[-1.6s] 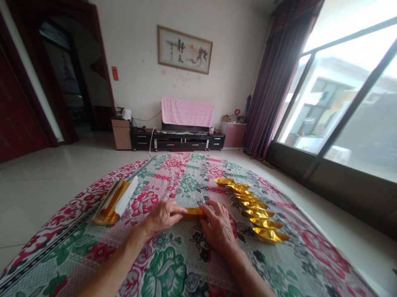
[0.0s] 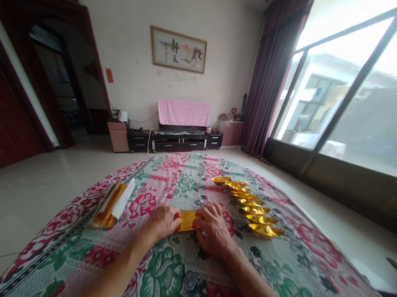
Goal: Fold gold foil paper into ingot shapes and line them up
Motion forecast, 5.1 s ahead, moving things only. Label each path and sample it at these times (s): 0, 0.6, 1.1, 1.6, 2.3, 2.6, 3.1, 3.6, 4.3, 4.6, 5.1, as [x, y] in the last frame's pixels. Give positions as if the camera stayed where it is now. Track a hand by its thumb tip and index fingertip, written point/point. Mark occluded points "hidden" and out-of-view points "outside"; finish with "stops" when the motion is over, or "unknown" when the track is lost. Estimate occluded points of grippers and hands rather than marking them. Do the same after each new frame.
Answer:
gold foil paper sheet with white back: [187, 220] [195, 211] [197, 211] [198, 210] [197, 210] [196, 210] [196, 211] [195, 210] [196, 209] [197, 211] [204, 240]
left hand: [179, 219]/[179, 220] [190, 218]/[192, 220] [189, 213]/[187, 220] [188, 210]/[185, 215] [183, 211]/[182, 215] [184, 212]/[182, 214] [183, 212]/[182, 215] [182, 212]/[179, 217] [184, 201]/[184, 203] [185, 204]/[184, 205] [193, 215]/[193, 216]
right hand: [200, 228]/[194, 228] [204, 218]/[199, 218] [209, 216]/[205, 221] [210, 210]/[208, 216] [211, 212]/[209, 216] [211, 212]/[210, 217] [212, 213]/[211, 217] [212, 212]/[211, 217] [207, 219]/[208, 224] [210, 211]/[208, 213] [201, 214]/[196, 203]

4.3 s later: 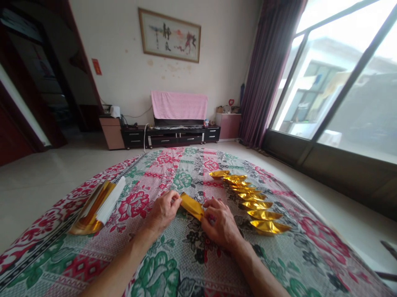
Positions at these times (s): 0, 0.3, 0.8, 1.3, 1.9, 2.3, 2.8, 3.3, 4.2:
gold foil paper sheet with white back: [193, 207] [194, 209] [202, 241] [195, 238] [189, 233] [192, 231] [193, 230] [193, 231] [191, 234]
left hand: [179, 199]/[179, 201] [180, 202]/[179, 204] [189, 214]/[189, 215] [191, 207]/[191, 205] [193, 206]/[190, 206] [192, 204]/[192, 211] [192, 205]/[190, 212] [194, 205]/[190, 212] [195, 208]/[191, 215]
right hand: [205, 217]/[206, 222] [208, 209]/[205, 211] [198, 213]/[192, 201] [195, 213]/[191, 203] [194, 208]/[193, 200] [197, 206]/[195, 199] [197, 206]/[195, 199] [197, 206]/[195, 199] [196, 206]/[195, 210]

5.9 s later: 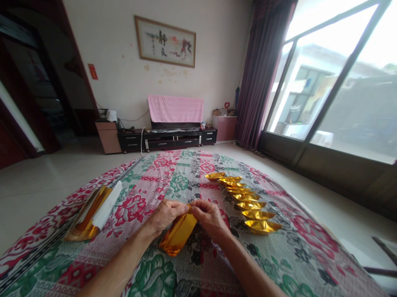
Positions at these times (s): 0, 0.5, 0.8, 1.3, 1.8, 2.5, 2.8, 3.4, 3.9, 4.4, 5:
gold foil paper sheet with white back: [179, 232] [177, 231] [176, 232] [177, 232] [176, 232] [178, 231] [180, 228] [184, 221] [185, 219] [185, 219] [186, 214]
left hand: [190, 209]/[192, 211] [189, 209]/[191, 211] [190, 210]/[190, 213] [188, 209]/[189, 210] [188, 209]/[187, 213] [189, 209]/[187, 217] [188, 209]/[190, 219] [180, 217]/[177, 226] [179, 216]/[180, 225] [177, 218]/[180, 223] [173, 214]/[178, 213]
right hand: [191, 208]/[189, 209] [190, 210]/[188, 208] [189, 211]/[188, 210] [190, 210]/[189, 210] [190, 212]/[190, 215] [191, 209]/[192, 218] [194, 204]/[196, 213] [200, 201]/[200, 209] [200, 203]/[203, 211] [200, 201]/[199, 209] [201, 200]/[201, 208]

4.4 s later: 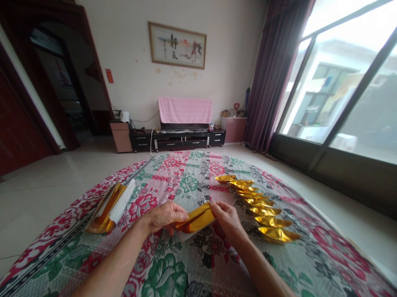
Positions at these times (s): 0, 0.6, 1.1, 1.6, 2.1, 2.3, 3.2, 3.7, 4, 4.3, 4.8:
left hand: [189, 219]/[190, 224] [184, 214]/[189, 214] [185, 213]/[190, 212] [185, 213]/[189, 212] [185, 213]/[190, 211] [186, 213]/[190, 211] [184, 221]/[189, 216] [181, 220]/[185, 214] [182, 220]/[187, 221] [183, 221]/[188, 224] [187, 220]/[187, 227]
right hand: [211, 203]/[210, 211] [212, 202]/[212, 211] [213, 201]/[213, 209] [214, 201]/[213, 209] [214, 202]/[214, 210] [214, 203]/[213, 210] [214, 209]/[214, 214] [215, 210]/[214, 214] [215, 210]/[213, 211] [211, 210]/[208, 212] [208, 213]/[207, 218]

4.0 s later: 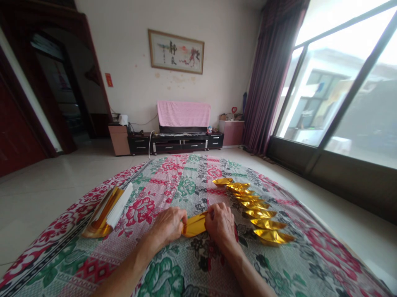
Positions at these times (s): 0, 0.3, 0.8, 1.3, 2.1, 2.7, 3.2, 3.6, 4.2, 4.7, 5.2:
left hand: [179, 224]/[184, 224] [180, 224]/[185, 228] [184, 223]/[184, 230] [183, 227]/[185, 236] [182, 231]/[186, 235] [185, 225]/[190, 228] [185, 224]/[191, 227] [184, 224]/[190, 228] [184, 225]/[191, 226] [182, 227]/[187, 230] [178, 228]/[186, 228]
right hand: [212, 213]/[210, 214] [208, 213]/[205, 215] [205, 216]/[204, 221] [205, 219]/[203, 224] [204, 227]/[198, 218] [207, 219]/[202, 220] [205, 219]/[201, 219] [209, 220]/[205, 216] [199, 223]/[193, 224] [199, 225]/[192, 226] [198, 225]/[191, 222]

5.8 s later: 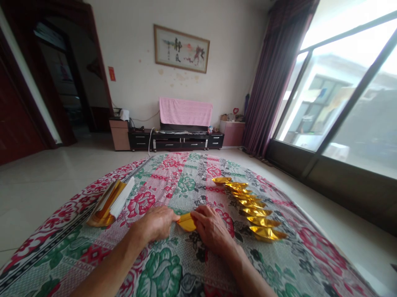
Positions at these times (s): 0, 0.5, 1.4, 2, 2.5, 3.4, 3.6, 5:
gold foil paper sheet with white back: [188, 221] [189, 221] [196, 205] [191, 222] [192, 221] [192, 221] [192, 221] [191, 217]
left hand: [167, 226]/[177, 226] [176, 228]/[184, 224] [184, 197]/[182, 199] [190, 206]/[190, 196] [188, 211]/[193, 204] [185, 214]/[190, 201] [186, 215]/[191, 207] [188, 218]/[193, 201]
right hand: [197, 220]/[190, 217] [198, 219]/[190, 217] [210, 203]/[213, 194] [202, 210]/[202, 199] [202, 212]/[207, 195] [204, 213]/[204, 198] [205, 213]/[204, 198] [197, 221]/[190, 214]

